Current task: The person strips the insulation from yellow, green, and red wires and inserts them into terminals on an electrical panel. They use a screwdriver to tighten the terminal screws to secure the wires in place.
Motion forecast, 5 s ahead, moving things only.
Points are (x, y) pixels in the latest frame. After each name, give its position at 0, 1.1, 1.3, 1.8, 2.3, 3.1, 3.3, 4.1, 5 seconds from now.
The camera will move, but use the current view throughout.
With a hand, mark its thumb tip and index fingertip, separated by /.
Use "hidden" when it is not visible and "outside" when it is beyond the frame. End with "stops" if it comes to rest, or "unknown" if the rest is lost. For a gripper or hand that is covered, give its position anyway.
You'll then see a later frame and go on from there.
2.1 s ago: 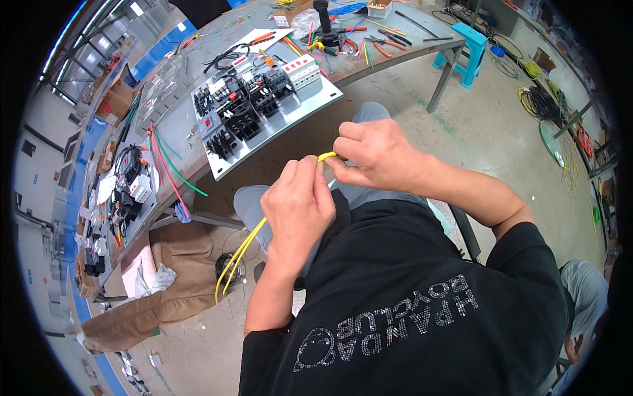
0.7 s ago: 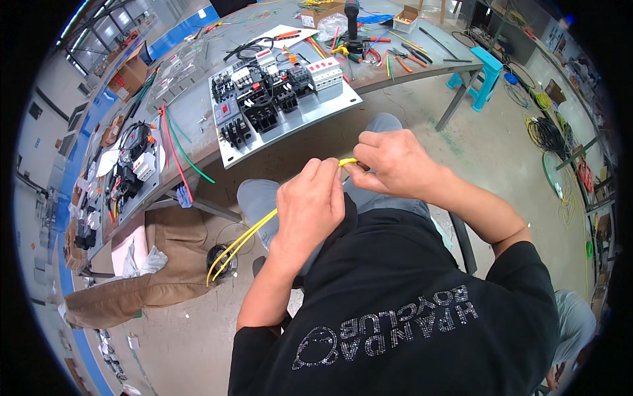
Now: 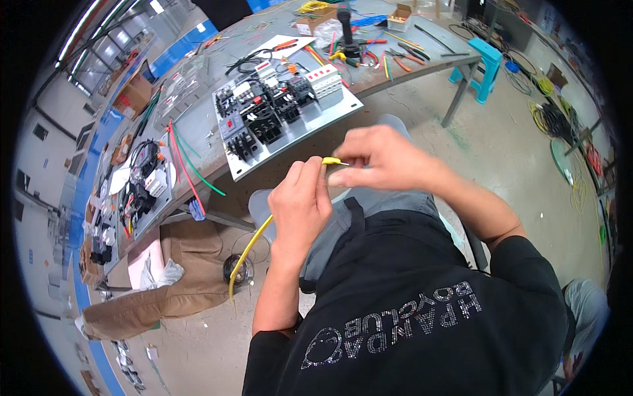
yellow wire pair with lug: (268, 221) (296, 235) (322, 170) (316, 168) (315, 150) (202, 110) (172, 106) (186, 104) (213, 120)
left hand: (319, 170)/(320, 161) (343, 178)/(347, 161) (317, 171)/(316, 152) (315, 182)/(313, 161) (307, 188)/(303, 175) (228, 153)/(229, 145) (205, 129)/(209, 121) (209, 120)/(213, 114) (234, 140)/(234, 137)
right hand: (338, 181)/(347, 164) (322, 118)/(321, 175) (346, 95)/(330, 155) (335, 147)/(358, 175) (328, 145)/(310, 142) (158, 66)/(173, 72) (110, 65)/(128, 67) (131, 62)/(143, 65) (197, 121)/(202, 115)

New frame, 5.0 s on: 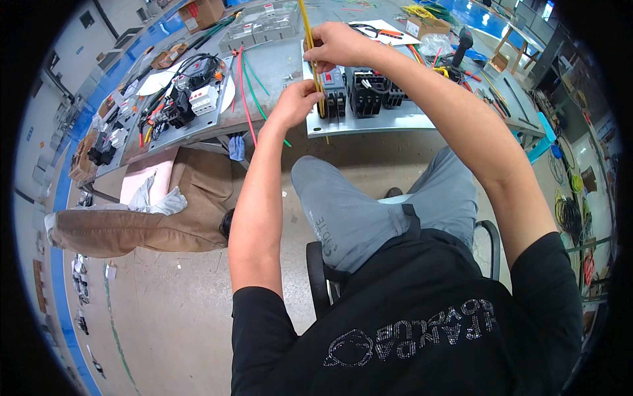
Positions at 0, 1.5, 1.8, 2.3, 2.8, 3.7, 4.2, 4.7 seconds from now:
yellow wire pair with lug: (314, 64) (319, 122) (323, 145) (317, 109) (319, 110) stops
left hand: (322, 95)/(321, 93) (324, 110)/(321, 108) (323, 111)/(315, 113) (320, 109)/(314, 118) (317, 120)/(313, 119) (314, 121)/(312, 113) (316, 123)/(314, 115) (311, 120)/(306, 115)
right hand: (303, 55)/(309, 53) (325, 102)/(333, 97) (333, 98)/(331, 100) (342, 90)/(343, 89) (368, 130)/(365, 130) (370, 136)/(368, 137) stops

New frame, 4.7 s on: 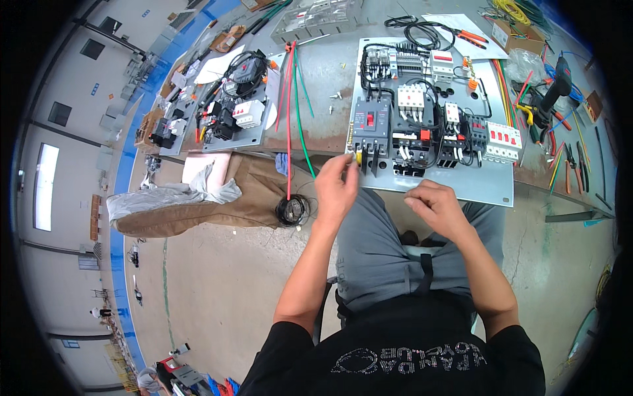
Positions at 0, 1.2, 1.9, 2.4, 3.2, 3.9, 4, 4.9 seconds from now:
green wire pair with lug: (299, 114) (293, 107) (265, 82) (356, 97) (406, 322) (270, 341) (274, 341) (293, 312)
left hand: (349, 161)/(346, 154) (297, 152)/(289, 156) (255, 177)/(258, 184) (291, 245)/(288, 237) (374, 391)/(403, 361) (419, 376)/(396, 371) (417, 372)/(392, 370) (437, 334)/(419, 337)
right hand: (410, 201)/(410, 198) (406, 202)/(407, 198) (388, 205)/(381, 195) (362, 100)/(329, 122) (430, 383)/outside (452, 373)/(489, 368) (447, 372)/(485, 366) (533, 328)/(463, 279)

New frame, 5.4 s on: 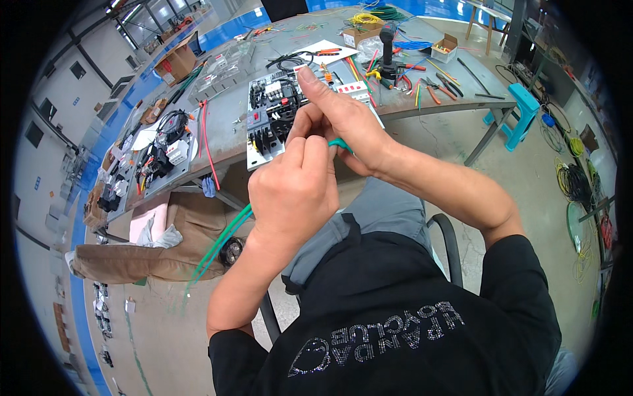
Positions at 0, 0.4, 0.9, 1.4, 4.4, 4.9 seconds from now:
green wire pair with lug: (240, 218) (249, 222) (265, 119) (239, 133) (250, 105) (250, 105)
left hand: (324, 152)/(316, 157) (321, 145)/(314, 148) (263, 139)/(252, 102) (241, 180)/(255, 174) (256, 109)/(261, 106) (257, 111)/(261, 108)
right hand: (305, 68)/(297, 144) (302, 66)/(294, 137) (281, 130)/(273, 121) (265, 64)/(263, 58) unknown

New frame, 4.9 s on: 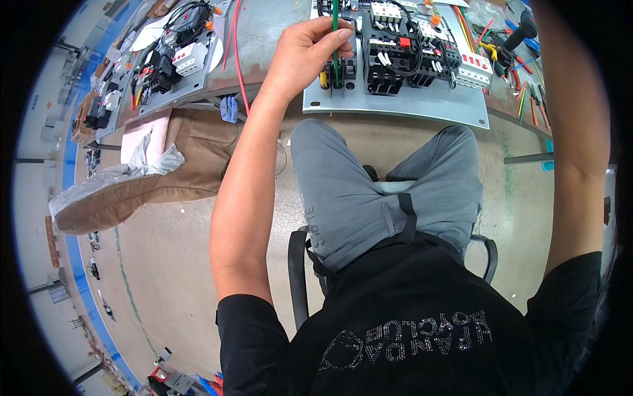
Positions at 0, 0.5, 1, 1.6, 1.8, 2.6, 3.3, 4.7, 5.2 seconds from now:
green wire pair with lug: (335, 20) (331, 21) (334, 24) (340, 36) (344, 33) (339, 9) (332, 44) (344, 75) (332, 80)
left hand: (347, 34)/(351, 29) (343, 59)/(343, 52) (342, 54)/(337, 52) (342, 66)/(333, 63) (343, 64)/(332, 62) outside (332, 51)/(332, 47) (352, 82)/(351, 81) (341, 89)/(345, 88)

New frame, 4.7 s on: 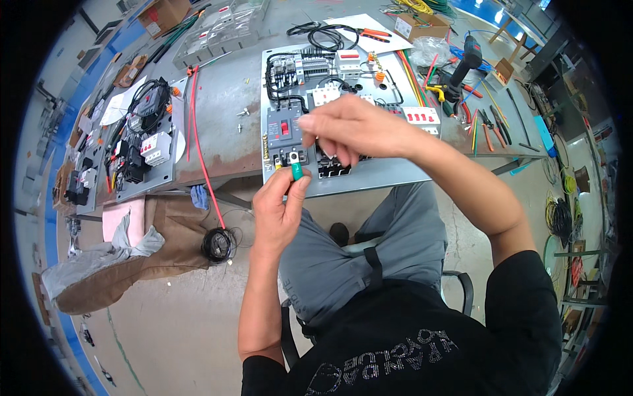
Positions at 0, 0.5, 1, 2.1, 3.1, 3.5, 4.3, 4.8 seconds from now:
green wire pair with lug: (297, 171) (287, 176) (298, 177) hidden (292, 163) (278, 161) (281, 167) (286, 164)
yellow and black T-handle screwdriver: (436, 92) (436, 92) (456, 84) (309, 162) (331, 8) (453, 84) (457, 127) (444, 136)
left hand: (304, 178)/(304, 175) (295, 184)/(299, 180) (304, 185)/(310, 175) (325, 185)/(326, 183) (298, 169)/(294, 162) (290, 167)/(279, 172) (287, 163)/(280, 163) (286, 176)/(286, 171)
right hand: (300, 124)/(315, 151) (441, 90)/(446, 100) (450, 100)/(453, 110) (303, 175)/(321, 157) (302, 31)/(306, 57) (433, 88)/(413, 104) (443, 126)/(425, 141) (430, 136)/(414, 149)

